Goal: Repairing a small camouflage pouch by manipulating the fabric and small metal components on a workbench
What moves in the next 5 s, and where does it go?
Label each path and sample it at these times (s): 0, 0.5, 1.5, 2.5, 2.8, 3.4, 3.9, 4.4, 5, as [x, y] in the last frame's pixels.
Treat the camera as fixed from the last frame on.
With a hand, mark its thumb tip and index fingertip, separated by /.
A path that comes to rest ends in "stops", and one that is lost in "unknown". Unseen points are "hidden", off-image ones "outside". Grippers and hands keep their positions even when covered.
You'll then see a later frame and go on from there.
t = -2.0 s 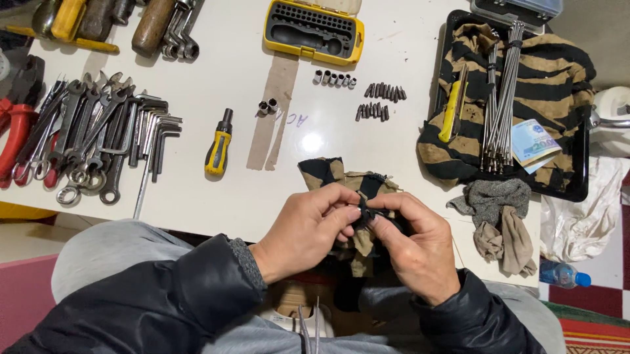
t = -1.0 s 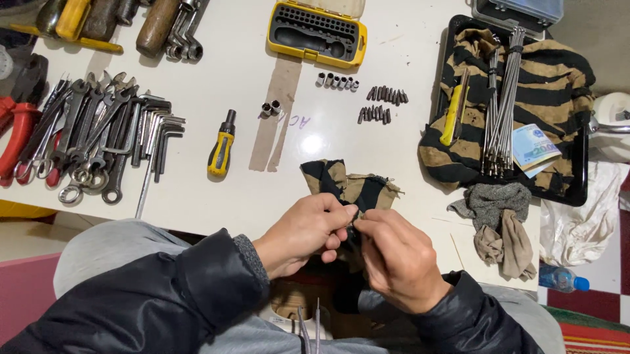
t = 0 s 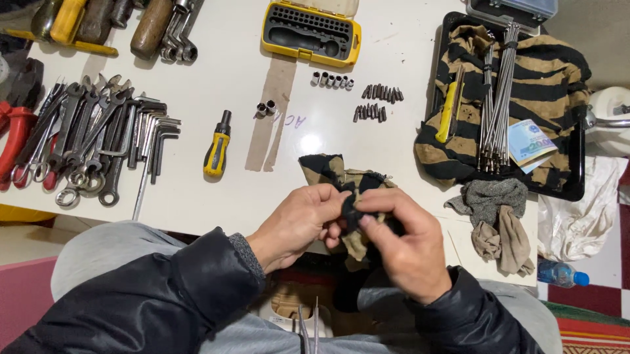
left hand: [353, 196]/[339, 211] [348, 205]/[345, 213] [356, 209]/[356, 202] [352, 207]/[340, 225] [356, 213]/[339, 222] [356, 212]/[340, 220] [357, 204]/[339, 222] [350, 205]/[342, 217] [358, 212]/[341, 221]
right hand: [363, 218]/[358, 206] [366, 216]/[353, 198] [370, 203]/[366, 193] [360, 231]/[353, 215] [370, 218]/[368, 202] [367, 215]/[368, 206] [370, 226]/[367, 217] [360, 219]/[361, 203] [367, 213]/[370, 203]

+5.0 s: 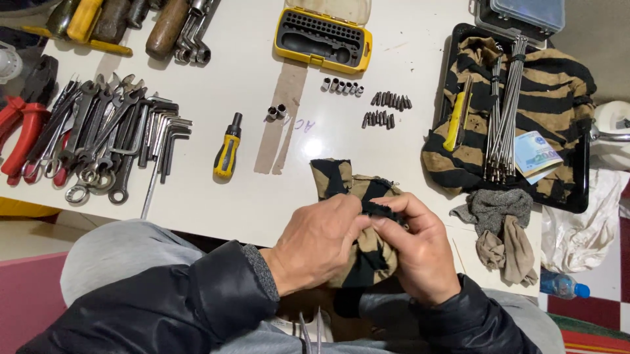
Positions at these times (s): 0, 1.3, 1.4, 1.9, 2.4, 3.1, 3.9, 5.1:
black and tan striped rag: [364, 210] [359, 201] [365, 202] [364, 197] [363, 195] [360, 193] [363, 190] [347, 197]
left hand: [367, 219]/[349, 227] [363, 205]/[356, 218] [364, 207]/[352, 221] [363, 215]/[356, 229] [363, 216]/[360, 231] [362, 212]/[365, 225] [348, 177]/[350, 186] [320, 158]/[327, 170]
right hand: [375, 220]/[378, 210] [374, 222]/[364, 201] [383, 211]/[384, 188] [377, 217]/[365, 197] [371, 211]/[368, 200] [372, 210]/[370, 205] [425, 198]/[420, 182] [371, 226]/[374, 211]

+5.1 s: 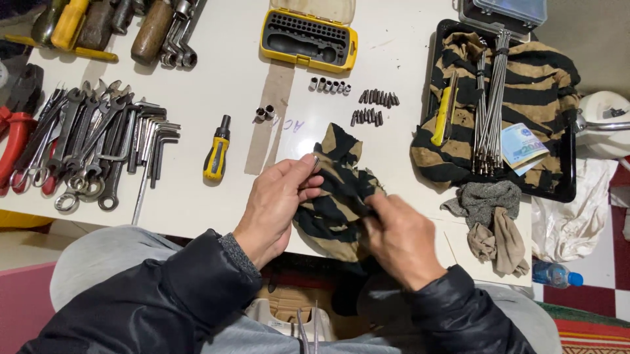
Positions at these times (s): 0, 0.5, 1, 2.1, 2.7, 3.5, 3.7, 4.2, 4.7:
left hand: [311, 156]/[318, 169] [343, 196]/[344, 209] [344, 194]/[346, 212] [344, 214]/[347, 220] [347, 215]/[355, 221] [347, 206]/[356, 215] [348, 211]/[356, 217] [345, 215]/[356, 221] [351, 205]/[350, 221]
right hand: [365, 223]/[367, 208] [345, 215]/[341, 197] [360, 213]/[357, 195] [356, 210]/[352, 196] [357, 213]/[352, 201] [364, 209]/[360, 183] [353, 214]/[351, 199] [358, 213]/[353, 198] [360, 210]/[357, 194]

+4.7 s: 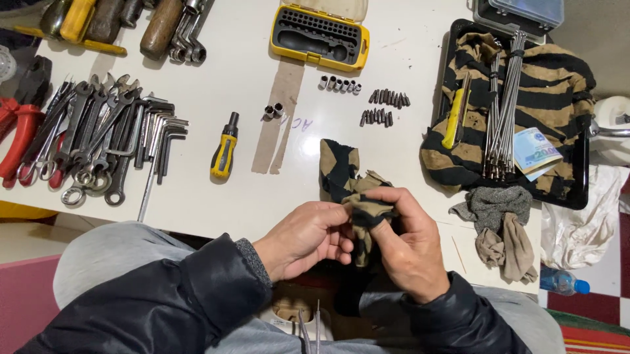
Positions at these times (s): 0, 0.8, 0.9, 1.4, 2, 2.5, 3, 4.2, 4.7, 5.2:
black and tan striped rag: [359, 199] [355, 197] [355, 196] [362, 210] [365, 216] [362, 219] [365, 220] [364, 219] [359, 209] [360, 197]
left hand: [359, 207]/[357, 223] [344, 208]/[340, 219] [345, 205]/[346, 220] [353, 203]/[348, 223] [360, 207]/[353, 230] [358, 203]/[352, 228] [353, 206]/[352, 229] [354, 210]/[352, 218] [352, 208]/[345, 226] [357, 207]/[344, 226]
right hand: [369, 213]/[366, 197] [369, 227]/[360, 213] [376, 233]/[360, 213] [371, 219]/[368, 205] [376, 210]/[377, 202] [373, 212]/[377, 198] [376, 212]/[377, 194] [368, 221]/[366, 200] [369, 230]/[364, 214] [364, 228]/[363, 221]

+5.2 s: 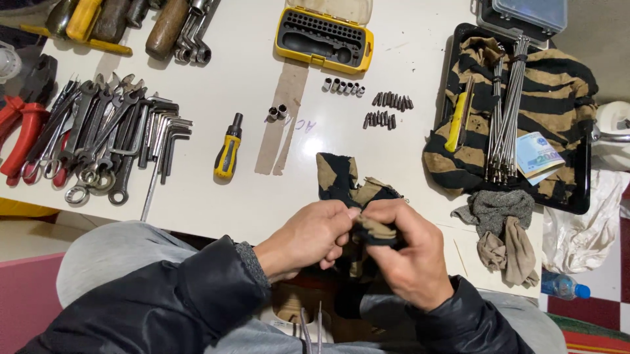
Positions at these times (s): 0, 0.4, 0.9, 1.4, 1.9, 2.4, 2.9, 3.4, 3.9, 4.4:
black and tan striped rag: [362, 201] [366, 223] [365, 215] [369, 208] [367, 209] [371, 212] [367, 210] [368, 213] [363, 200] [366, 214]
small silver metal socket: hidden hidden [357, 208] [355, 201] [355, 198] [355, 196] [354, 193] [357, 207] hidden hidden
left hand: [359, 210]/[346, 230] [357, 216]/[351, 223] [354, 203]/[353, 221] [352, 194]/[360, 206] [360, 207]/[364, 219] [357, 198]/[358, 202] [349, 193]/[355, 189] [358, 212]/[363, 204] [352, 221]/[349, 229] [356, 220]/[352, 231]
right hand: [366, 232]/[365, 224] [372, 227]/[371, 209] [379, 227]/[372, 202] [381, 218]/[380, 187] [370, 224]/[365, 199] [388, 212]/[391, 195] [375, 215]/[377, 204] [375, 218]/[375, 202] [384, 235]/[365, 220] [371, 228]/[366, 225]

